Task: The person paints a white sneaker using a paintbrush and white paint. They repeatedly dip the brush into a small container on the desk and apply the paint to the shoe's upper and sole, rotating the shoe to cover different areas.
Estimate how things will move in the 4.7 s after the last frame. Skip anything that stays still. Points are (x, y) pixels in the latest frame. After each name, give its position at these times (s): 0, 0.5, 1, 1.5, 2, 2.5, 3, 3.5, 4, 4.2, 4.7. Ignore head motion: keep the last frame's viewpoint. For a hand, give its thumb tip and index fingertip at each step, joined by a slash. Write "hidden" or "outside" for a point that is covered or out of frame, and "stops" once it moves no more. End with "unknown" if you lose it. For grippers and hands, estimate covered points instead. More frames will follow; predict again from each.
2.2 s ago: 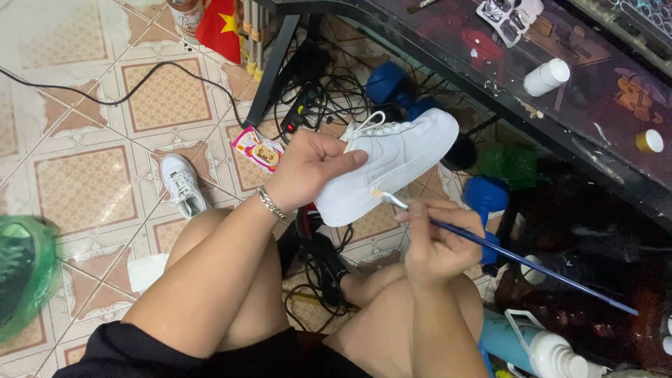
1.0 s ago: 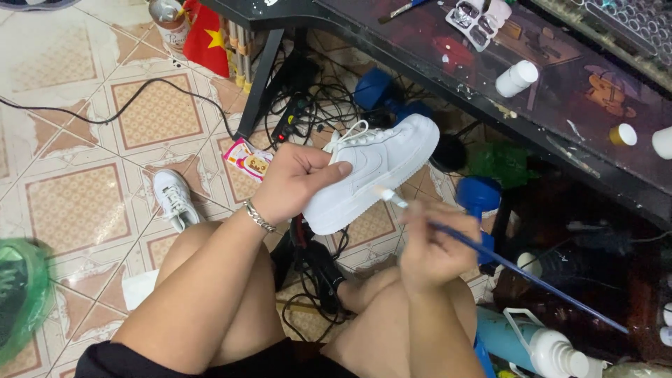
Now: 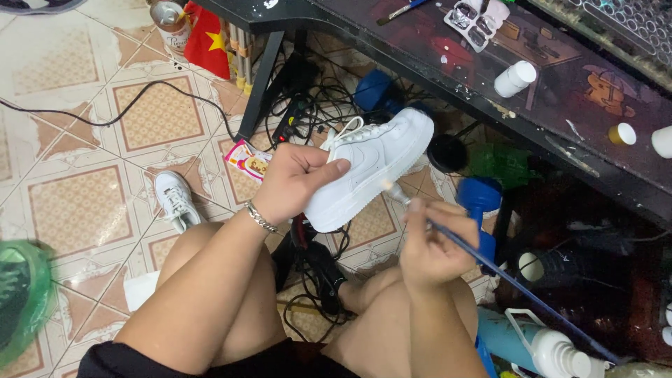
left hand: (335, 162)/(339, 164) (334, 162)/(338, 163) (329, 158)/(333, 160) (329, 155)/(331, 158) (326, 155)/(328, 159) (327, 158)/(329, 163) (326, 163)/(328, 169) (328, 165)/(329, 173) (329, 168)/(329, 177) (330, 170)/(329, 179) (331, 172)/(329, 183)
right hand: (408, 200)/(416, 214) (405, 197)/(413, 213) (413, 207)/(424, 227) (399, 210)/(410, 230) (402, 207)/(414, 225) (404, 208)/(417, 223) (405, 202)/(416, 215) (395, 207)/(405, 220) (407, 200)/(414, 216) (407, 197)/(412, 212) (402, 203)/(409, 218)

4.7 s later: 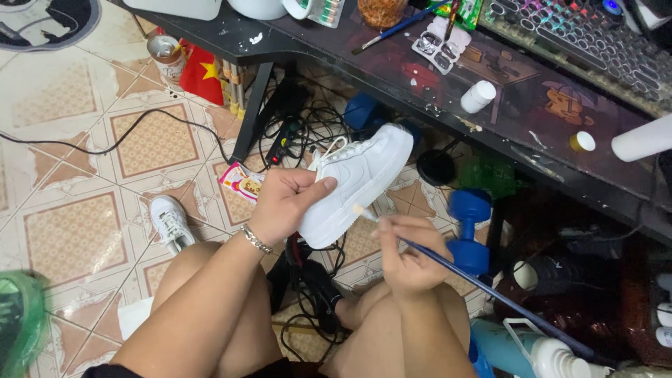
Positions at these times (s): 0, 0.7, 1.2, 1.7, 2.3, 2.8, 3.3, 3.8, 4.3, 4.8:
white sneaker: (355, 184) (340, 208) (357, 209) (355, 207) (351, 198) (347, 194) stops
long blue paintbrush: (472, 280) outside outside outside (549, 218) (467, 267) (464, 276) (471, 279) (465, 277) (464, 278)
left hand: (319, 187)/(318, 197) (328, 216)/(320, 220) (346, 200)/(330, 188) (348, 190)/(311, 209) (335, 180)/(317, 193) (326, 174)/(319, 188) stops
right hand: (385, 212)/(392, 226) (590, 53)/(669, 3) (525, 64)/(562, 20) (561, 45)/(614, 10) (480, 176)/(500, 196) (393, 214)/(403, 235) (385, 218)/(396, 240) (397, 214)/(403, 238) (396, 210)/(402, 232) (396, 210)/(401, 231)

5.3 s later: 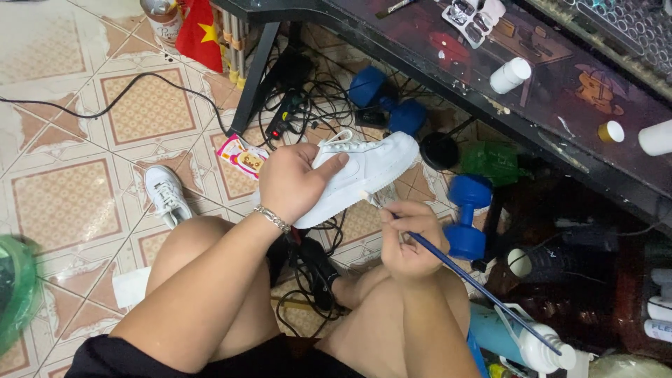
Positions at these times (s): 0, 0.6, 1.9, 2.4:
long blue paintbrush: (461, 273) (456, 255) (446, 240) (437, 264)
right hand: (387, 202)/(393, 223) (401, 193)/(396, 211) (415, 191)/(409, 211) (395, 204)/(390, 222)

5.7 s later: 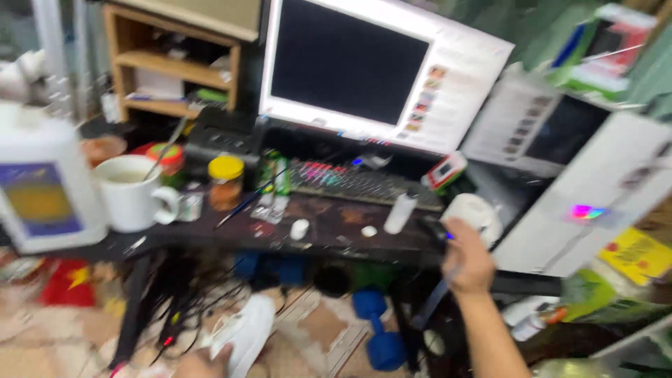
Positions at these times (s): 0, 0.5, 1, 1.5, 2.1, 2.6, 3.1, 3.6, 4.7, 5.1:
white sneaker: (242, 336) (245, 350) (250, 340) (251, 340) (246, 340) (241, 332) (234, 335) (225, 331) stops
long blue paintbrush: (441, 289) (360, 199) (359, 164) (355, 163) (355, 164) (366, 254) (339, 332) (323, 346) (324, 350) (330, 340)
left hand: (231, 345)/(211, 360) (233, 359)/(223, 350) (241, 326)/(213, 357) (239, 330)/(209, 339) (236, 332)/(214, 342) (229, 326)/(208, 351) (215, 333)/(202, 347) (205, 331)/(190, 341) stops
right hand: (455, 243)/(449, 225) (347, 194)/(363, 188) (313, 196)/(314, 186) (307, 199)/(309, 187) (306, 200)/(315, 189) (347, 240)/(356, 246) (286, 324)/(297, 328) (265, 336)/(274, 338) (263, 337)/(270, 340) (276, 323)/(282, 327)

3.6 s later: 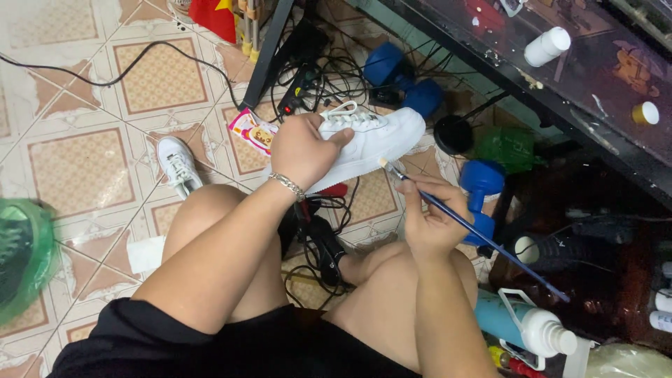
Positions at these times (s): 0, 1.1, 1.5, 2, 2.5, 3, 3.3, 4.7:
long blue paintbrush: (475, 231) (473, 236) (486, 230) (478, 237) (501, 229) (493, 232) (472, 244) (475, 246)
right hand: (408, 179)/(418, 186) (405, 178)/(412, 186) (427, 171)/(432, 180) (405, 181)/(414, 187) (440, 169)/(446, 179) (421, 176)/(431, 188) (399, 186)/(406, 200) (418, 181)/(419, 193)

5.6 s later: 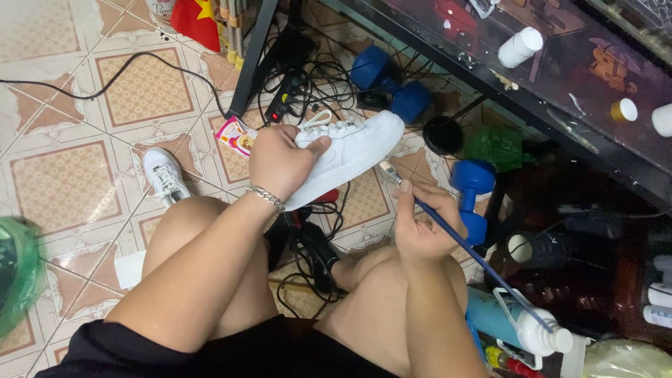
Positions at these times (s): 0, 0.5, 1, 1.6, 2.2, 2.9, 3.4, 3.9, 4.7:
white sneaker: (340, 155) (337, 156) (338, 155) (340, 155) (332, 170) (363, 188) (358, 187) (355, 175) (352, 176)
long blue paintbrush: (465, 247) (454, 247) (455, 241) (477, 238) outside outside outside outside outside
left hand: (318, 142)/(306, 150) (316, 141)/(305, 150) (320, 143)/(308, 149) (323, 143)/(307, 141) (324, 166)/(312, 171) (354, 158)/(331, 175) (361, 156)/(311, 168) (359, 159)/(328, 169) (357, 156)/(306, 168)
right hand: (404, 180)/(404, 195) (396, 184)/(397, 196) (386, 183)/(390, 196) (424, 173)/(425, 186) outside (605, 7)/outside outside outside outside

